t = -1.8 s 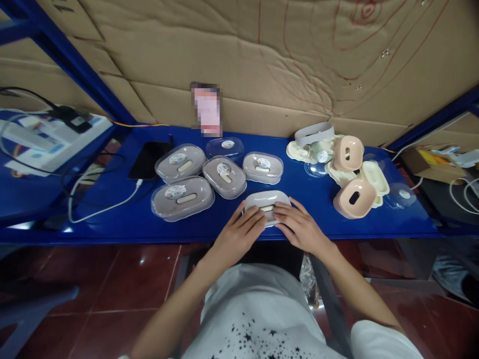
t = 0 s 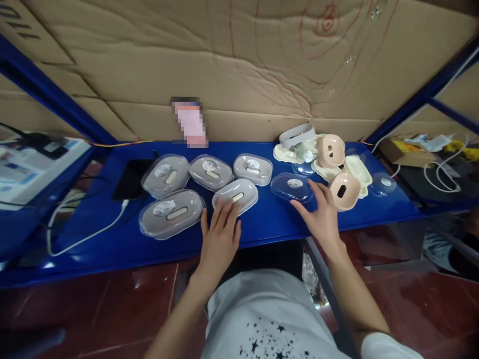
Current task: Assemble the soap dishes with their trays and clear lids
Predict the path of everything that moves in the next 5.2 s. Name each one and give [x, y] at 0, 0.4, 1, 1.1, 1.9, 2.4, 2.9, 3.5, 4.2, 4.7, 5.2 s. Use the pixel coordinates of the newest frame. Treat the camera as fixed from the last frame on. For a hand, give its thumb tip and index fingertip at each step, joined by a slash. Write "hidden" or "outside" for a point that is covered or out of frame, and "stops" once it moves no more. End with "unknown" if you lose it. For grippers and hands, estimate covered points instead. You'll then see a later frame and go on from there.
clear lid with sticker: [292, 186] [281, 186] [281, 185] [281, 185] [281, 185] [281, 185] [281, 185] [281, 185] [276, 214] [273, 217] [284, 189]
peach soap dish: [344, 191] [344, 191] [315, 217] [294, 224] [267, 222] [265, 222] [275, 213] [274, 218] [272, 218] [272, 220] [284, 191]
cream drip tray: [358, 170] [358, 170] [358, 170] [358, 170] [358, 176] [315, 202] [281, 228] [276, 217] [273, 217] [272, 218] hidden
left hand: [236, 223]/[241, 206] [236, 226]/[239, 214] [246, 234]/[253, 224] [260, 242]/[268, 231] [252, 243]/[259, 234] [248, 246]/[257, 238] [262, 235]/[268, 225] [264, 239]/[268, 231] [259, 237]/[260, 221] [260, 238]/[262, 223] [257, 235]/[262, 218]
right hand: [293, 202]/[308, 182] [286, 199]/[296, 181] [320, 243]/[312, 228] [308, 252]/[294, 238] [348, 188]/[355, 186] [325, 224]/[323, 219] [300, 229]/[300, 216] [293, 237]/[284, 221] [296, 228]/[290, 208] [290, 236]/[278, 221] [292, 209]/[288, 191]

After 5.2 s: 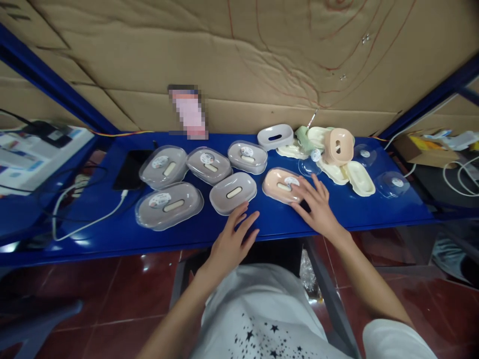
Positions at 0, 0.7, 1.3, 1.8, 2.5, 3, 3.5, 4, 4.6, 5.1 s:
clear lid with sticker: [285, 184] [284, 175] stops
peach soap dish: [284, 186] [283, 176] stops
cream drip tray: [360, 178] [342, 207] [267, 218] [264, 220] [262, 231] [259, 213] stops
peach soap dish: [338, 146] [338, 146] [338, 146] [345, 147] [268, 215] [262, 213] [262, 215] stops
clear lid with sticker: [311, 164] [311, 164] [311, 164] [311, 164] [311, 164] [311, 164] [311, 164] [308, 153] [312, 149] [267, 214]
left hand: [254, 230]/[259, 214] [258, 236]/[266, 223] [251, 240]/[261, 232] [252, 237]/[258, 230] [251, 235]/[256, 222] [251, 235]/[253, 228] [253, 239]/[256, 230] [251, 236]/[255, 229] [250, 236]/[256, 229] [250, 234]/[251, 218]
right hand: [293, 205]/[289, 186] [341, 222]/[339, 216] [333, 186]/[336, 179] [337, 160]/[344, 158] [284, 240]/[286, 221] [281, 231]/[270, 221] [280, 235]/[267, 225] [297, 154]/[315, 137] [300, 155]/[316, 139] [281, 232]/[270, 212]

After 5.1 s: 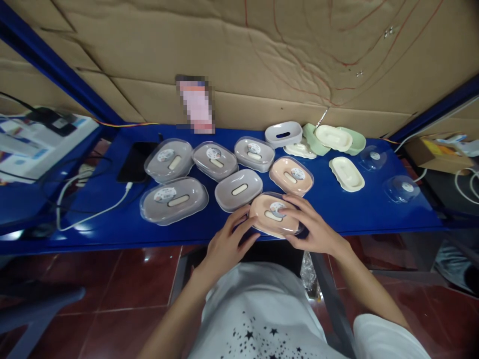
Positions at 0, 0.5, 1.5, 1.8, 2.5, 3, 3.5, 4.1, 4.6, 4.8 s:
peach soap dish: [274, 216] [273, 216] [292, 197] [289, 186] stops
clear lid with sticker: [277, 214] [273, 215] [293, 195] [289, 183] stops
green soap dish: [314, 140] [314, 140] [324, 147] [312, 210] [283, 220] [288, 222] [284, 220] [278, 221] stops
cream drip tray: [347, 174] [347, 174] [347, 174] [347, 174] [350, 183] [295, 244] [283, 220] [275, 220] stops
left hand: [256, 233]/[257, 217] [256, 231]/[257, 218] [276, 217]/[280, 198] [282, 233]/[287, 214] [267, 235]/[271, 229] [271, 238]/[275, 231] [269, 240]/[273, 230] [261, 237]/[267, 228] stops
right hand: [286, 232]/[278, 212] [278, 237]/[272, 216] [328, 163]/[329, 155] [318, 233]/[313, 225] [352, 199]/[348, 194] [310, 252]/[297, 242] [297, 242]/[293, 225] [341, 174]/[338, 158] [300, 148]/[310, 133] [301, 149]/[310, 137]

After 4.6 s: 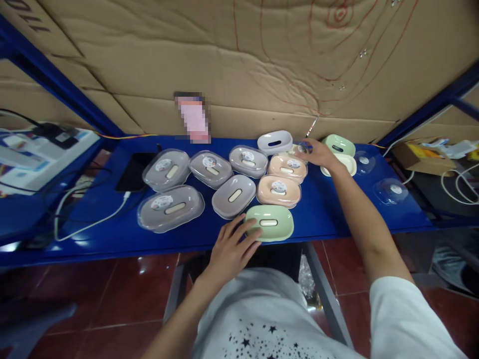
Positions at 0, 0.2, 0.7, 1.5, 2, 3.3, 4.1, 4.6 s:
green soap dish: [269, 222] [269, 223] [267, 224] [265, 226] [266, 224] [263, 224] [282, 212] [329, 197]
clear lid with sticker: [302, 150] [302, 149] [305, 197] [267, 222] [267, 222] [265, 221] [284, 210] [331, 194]
cream drip tray: [295, 153] [295, 153] [295, 153] [295, 153] [295, 153] [296, 152] [346, 164] [293, 241]
left hand: [256, 241]/[261, 233] [256, 240]/[261, 232] [256, 240]/[257, 226] [256, 241]/[256, 221] [254, 239]/[257, 221] [256, 239]/[256, 224] [275, 228]/[275, 213] [270, 220]/[278, 195]
right hand: [292, 155]/[301, 141] [293, 156]/[301, 145] [310, 212]/[309, 185] [278, 247]/[265, 221] [280, 243]/[268, 222] [296, 150]/[287, 146] [348, 173]/[354, 160] [306, 265]/[304, 235]

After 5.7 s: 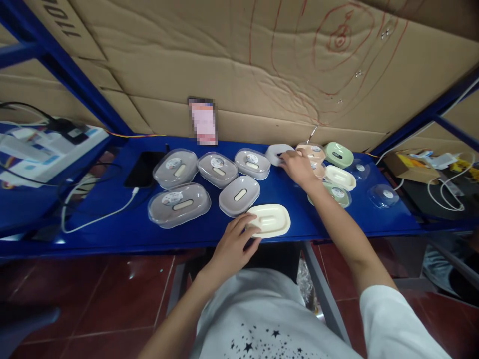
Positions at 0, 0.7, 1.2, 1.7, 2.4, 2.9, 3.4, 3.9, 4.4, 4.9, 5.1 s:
cream drip tray: [268, 220] [268, 230] [280, 204] [287, 182] [287, 182] [287, 182] [284, 191] [281, 213] [278, 216] [274, 215] [272, 215]
gray soap dish: [278, 155] [269, 215] [280, 203] [287, 182] [287, 182] [287, 182] [285, 191] [282, 214] [276, 217] stops
cream drip tray: [340, 178] [340, 178] [340, 178] [341, 177] [296, 209] [350, 179] [343, 182] stops
clear lid with sticker: [383, 196] [383, 196] [383, 196] [383, 196] [383, 196] [383, 196] [384, 199] [385, 201] [293, 218] [277, 213] [276, 213]
left hand: [257, 238]/[262, 234] [255, 236]/[259, 217] [256, 236]/[259, 215] [255, 234]/[260, 220] [265, 245]/[268, 219] [273, 231]/[279, 211] [283, 215]/[287, 201] [275, 230]/[281, 220] [260, 229]/[269, 210] [260, 229]/[267, 207] [260, 229]/[266, 206]
right hand: [283, 162]/[282, 160] [269, 236]/[257, 227] [287, 222]/[267, 207] [346, 184]/[335, 172] [306, 226]/[299, 219] [345, 199]/[343, 193] [364, 191]/[370, 184] [370, 198]/[391, 201] [297, 237]/[296, 212] [282, 233]/[277, 216] [283, 234]/[274, 219]

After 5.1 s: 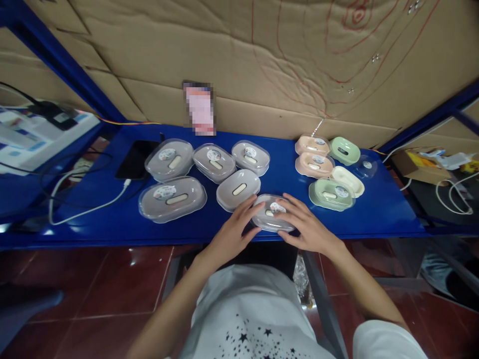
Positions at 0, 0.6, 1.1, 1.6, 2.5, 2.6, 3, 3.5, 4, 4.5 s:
gray soap dish: [239, 189] [239, 189] [239, 189] [248, 205] [257, 208] [256, 208] [257, 209] [257, 214] [260, 216] [310, 223]
gray soap dish: [273, 213] [274, 216] [276, 211] [287, 175] stops
clear lid with sticker: [275, 211] [274, 214] [277, 209] [288, 172] stops
clear lid with sticker: [365, 167] [365, 167] [365, 167] [365, 167] [383, 174] [392, 168] [265, 209] [257, 211] [260, 213] [311, 221]
left hand: [257, 227]/[265, 204] [258, 228]/[267, 207] [261, 227]/[268, 205] [244, 225]/[248, 219] [245, 224]/[247, 222] [244, 224]/[246, 221] [245, 224]/[239, 200] [246, 227]/[247, 202] [246, 229]/[248, 206] [246, 226]/[251, 207]
right hand: [281, 233]/[272, 218] [281, 235]/[269, 222] [281, 231]/[273, 215] [337, 180]/[335, 163] [378, 168]/[389, 170] [393, 169]/[400, 165] [281, 228]/[266, 210] [266, 231]/[253, 222] [267, 234]/[253, 224] [309, 241]/[309, 222]

